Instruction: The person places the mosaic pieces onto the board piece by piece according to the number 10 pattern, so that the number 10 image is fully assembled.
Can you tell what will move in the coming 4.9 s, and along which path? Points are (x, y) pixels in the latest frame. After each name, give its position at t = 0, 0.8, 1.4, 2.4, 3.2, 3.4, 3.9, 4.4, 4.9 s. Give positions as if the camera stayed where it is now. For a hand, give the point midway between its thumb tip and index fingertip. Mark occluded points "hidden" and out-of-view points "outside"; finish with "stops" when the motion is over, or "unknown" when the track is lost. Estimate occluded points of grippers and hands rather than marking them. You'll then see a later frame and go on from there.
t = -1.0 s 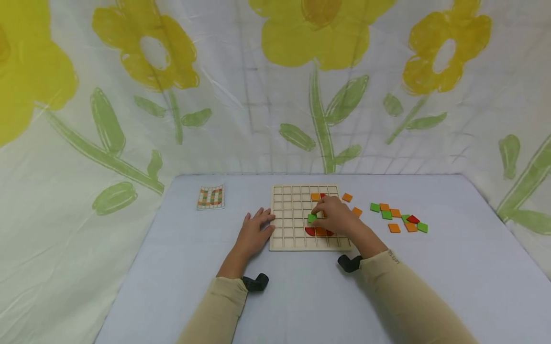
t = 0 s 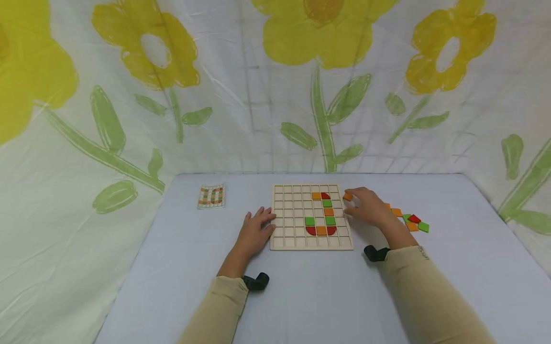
orange square tile: hidden hidden (352, 209) (309, 212) stops

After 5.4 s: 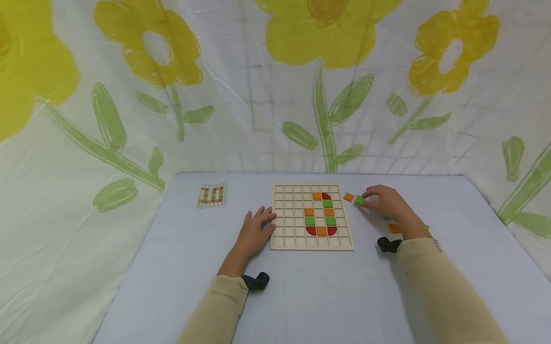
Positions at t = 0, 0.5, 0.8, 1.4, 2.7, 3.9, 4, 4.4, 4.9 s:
green square tile: (360, 200) (312, 203) stops
red quarter-circle tile: (416, 221) (416, 221) (416, 221) (416, 221) hidden (367, 200) (356, 197) (317, 193) (308, 196)
right hand: (358, 201) (310, 203) (307, 204) (314, 200) (405, 216) (362, 199) (352, 197) (312, 193) (304, 194)

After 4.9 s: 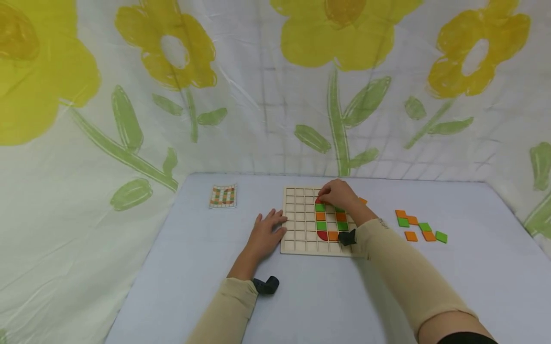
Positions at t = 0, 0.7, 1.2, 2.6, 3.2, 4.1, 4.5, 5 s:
orange square tile: (362, 202) (362, 202) (362, 202) (332, 192) (291, 198) stops
right hand: (315, 198) (340, 191) (360, 195) (329, 193) (288, 197) (291, 192) (342, 189) (398, 212)

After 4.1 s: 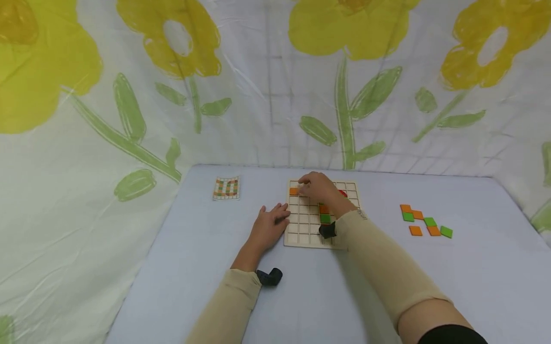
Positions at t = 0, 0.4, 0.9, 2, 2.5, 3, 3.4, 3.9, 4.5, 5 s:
green square tile: (408, 217) (408, 217) (408, 217) (389, 207) (388, 206) (326, 188) (304, 190) stops
right hand: (295, 186) (347, 184) (404, 208) (385, 205) (384, 206) (324, 191) (301, 191) (302, 190) (381, 188) (400, 207)

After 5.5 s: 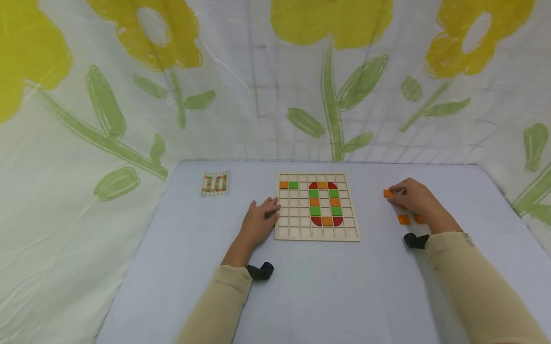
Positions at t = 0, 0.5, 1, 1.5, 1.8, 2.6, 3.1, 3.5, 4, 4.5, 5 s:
orange square tile: (388, 193) (361, 184) (305, 187) (293, 193) stops
green square tile: (433, 220) (433, 220) (433, 220) (433, 220) (433, 220) (433, 220) (433, 220) (433, 220) (432, 219) (376, 209) (322, 200)
right hand: (385, 195) (358, 185) (302, 189) (290, 195) (290, 195) (358, 184) (406, 187) (424, 210) (429, 220) unknown

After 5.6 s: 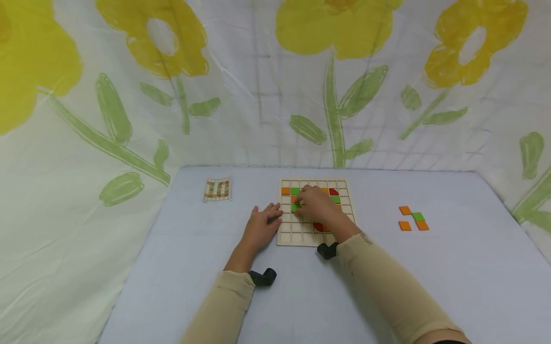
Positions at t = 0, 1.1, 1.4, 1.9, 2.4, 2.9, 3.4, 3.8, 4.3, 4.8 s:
orange square tile: (405, 210) (405, 210) (405, 210) (403, 209) (398, 200) (304, 207) (296, 214) stops
right hand: (291, 209) (383, 198) (405, 206) (401, 211) (393, 200) (300, 208) (293, 214) (300, 211) (379, 201) (411, 213)

